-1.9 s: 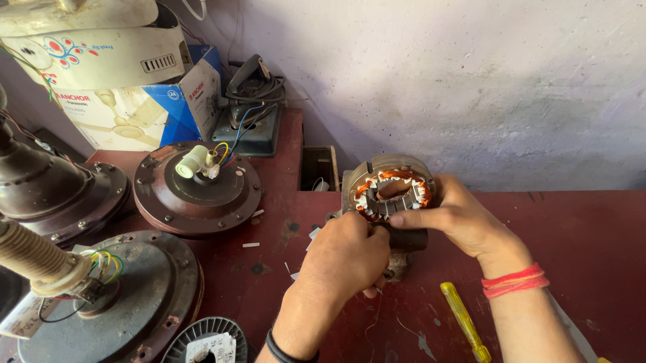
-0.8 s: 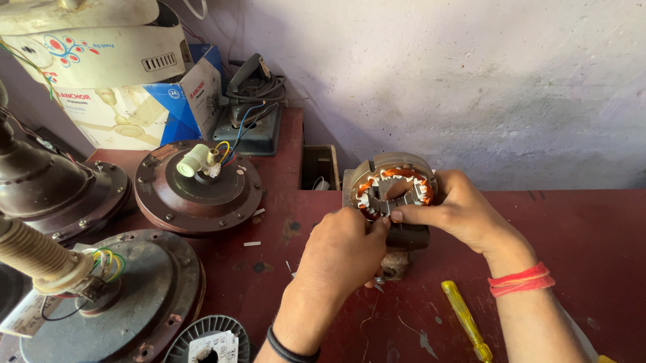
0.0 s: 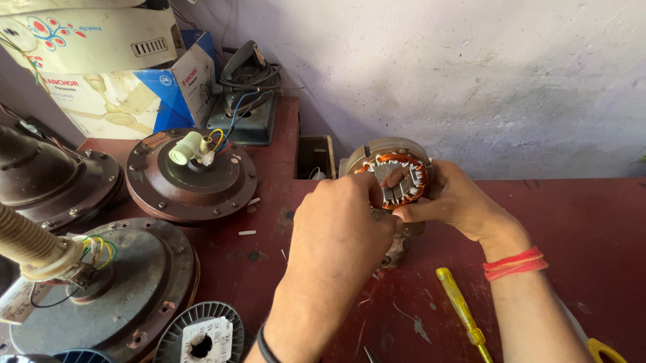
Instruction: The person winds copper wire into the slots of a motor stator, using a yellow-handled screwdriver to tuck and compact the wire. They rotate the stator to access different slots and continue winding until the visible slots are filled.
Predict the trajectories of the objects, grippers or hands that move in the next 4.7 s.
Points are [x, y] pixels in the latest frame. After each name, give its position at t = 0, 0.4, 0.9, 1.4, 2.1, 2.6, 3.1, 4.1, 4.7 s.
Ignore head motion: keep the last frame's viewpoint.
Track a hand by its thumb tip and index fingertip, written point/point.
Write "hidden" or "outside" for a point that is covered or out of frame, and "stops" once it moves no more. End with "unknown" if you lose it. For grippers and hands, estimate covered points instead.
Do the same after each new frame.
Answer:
loose strand of copper wire: [363, 306] [367, 298] [371, 289] [358, 291] [343, 294] [372, 238] [376, 256] [377, 275] [377, 275]
left hand: [390, 219]/[374, 205] [387, 211]/[385, 207] [387, 218]/[394, 205] [379, 231]/[358, 234] [356, 260]/[350, 270] [335, 299]/[337, 307] [373, 231]/[343, 193] [387, 211]/[380, 182] [385, 212]/[382, 176]

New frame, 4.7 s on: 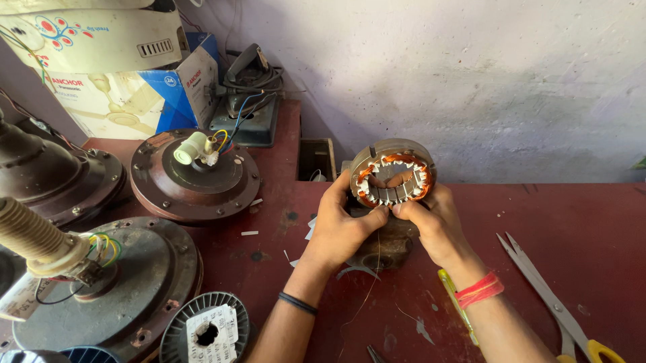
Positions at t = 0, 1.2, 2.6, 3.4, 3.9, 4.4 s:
loose strand of copper wire: [376, 272] [376, 272] hidden [422, 295] [426, 287] [405, 280]
right hand: [400, 207]/[391, 190] [402, 209]/[386, 184] outside [412, 249]/[408, 237] [420, 219]/[412, 203] [403, 209]/[383, 181]

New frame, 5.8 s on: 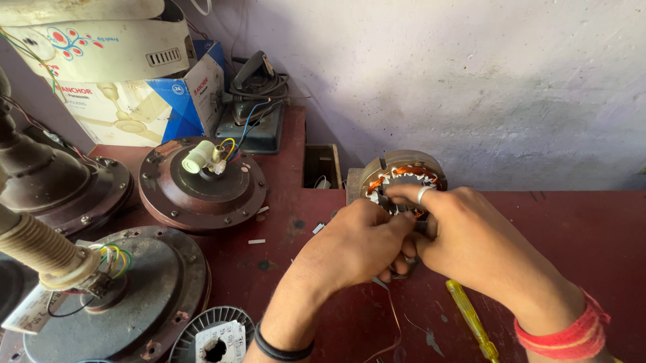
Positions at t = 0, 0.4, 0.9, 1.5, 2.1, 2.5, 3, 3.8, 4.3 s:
loose strand of copper wire: [392, 305] [402, 295] [411, 292] [412, 295] [418, 291] [416, 291] [386, 323] [399, 297] [417, 294]
left hand: [408, 219]/[406, 255] [390, 216]/[392, 256] [393, 217]/[398, 258] [398, 219]/[400, 264] [393, 214]/[397, 256] [399, 210]/[400, 255] [413, 235]/[401, 284] [392, 213]/[394, 266] [401, 232]/[394, 271]
right hand: [412, 231]/[378, 192] [445, 226]/[439, 198] [418, 229]/[399, 189] [406, 218]/[399, 194] [402, 218]/[395, 189] [407, 217]/[401, 193] [406, 214]/[394, 194] [413, 221]/[398, 196] [402, 218]/[393, 194]

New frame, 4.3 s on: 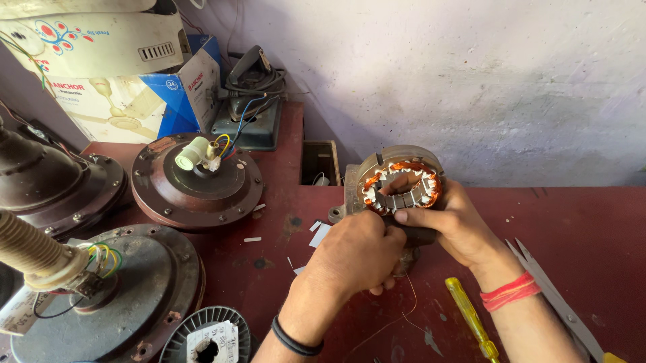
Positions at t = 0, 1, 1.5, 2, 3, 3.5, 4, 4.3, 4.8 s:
yellow-handled screwdriver: [476, 328] [476, 328] [476, 328] [476, 328] [476, 328] [476, 328] [486, 341] [488, 340] [545, 334]
loose strand of copper wire: [414, 294] [402, 292] [402, 292] [402, 292] [394, 337] [376, 313] stops
left hand: [398, 230]/[391, 270] [399, 219]/[386, 175] [398, 223]/[392, 192] [399, 222]/[394, 194] [397, 221]/[394, 190] [392, 218]/[390, 188] [406, 227]/[395, 198] [401, 217]/[391, 191] [403, 221]/[397, 192]
right hand: [399, 216]/[390, 192] [407, 217]/[396, 179] [409, 214]/[403, 198] [408, 215]/[396, 193] [393, 314]/[413, 323] [477, 274]/[492, 281] outside/[508, 358] [490, 356]/[492, 325] [536, 310]/[578, 315]

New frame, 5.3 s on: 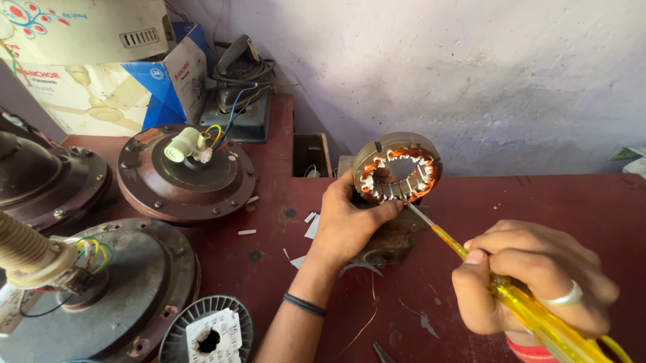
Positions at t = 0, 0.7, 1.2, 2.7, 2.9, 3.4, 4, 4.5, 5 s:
yellow-handled screwdriver: [500, 285] [484, 275] [485, 276] [493, 269] [607, 144] [502, 79] [443, 84] stops
right hand: [475, 238]/[495, 251] [450, 235]/[472, 248] [457, 241]/[476, 251] [499, 235]/[500, 228] [589, 192]/[581, 178] [476, 90]/[473, 90] [429, 95]/[423, 81] [426, 93]/[423, 68] [427, 94]/[426, 71]

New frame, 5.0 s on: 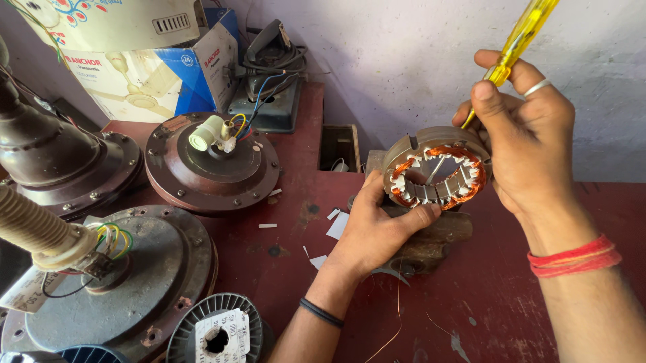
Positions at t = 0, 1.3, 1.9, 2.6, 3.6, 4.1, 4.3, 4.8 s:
motor stator with copper windings: [437, 170] [438, 172] [429, 177] [429, 176] [441, 165] [457, 167] [456, 174] [450, 164]
yellow-handled screwdriver: [499, 73] [514, 71] [516, 63] [514, 66] [490, 84] [537, 95] [509, 94] [429, 71]
left hand: [439, 212]/[423, 177] [443, 214]/[423, 185] [436, 217]/[418, 184] [438, 217]/[423, 179] [441, 207]/[425, 184] [456, 216]/[436, 178] [459, 217]/[437, 176] [464, 199]/[433, 166]
right hand: [475, 88]/[476, 60] [493, 83]/[490, 61] [478, 94]/[484, 66] [482, 93]/[483, 70] [479, 93]/[465, 99] [575, 83]/[543, 112] [528, 71]/[516, 87] [424, 85]/[418, 93]

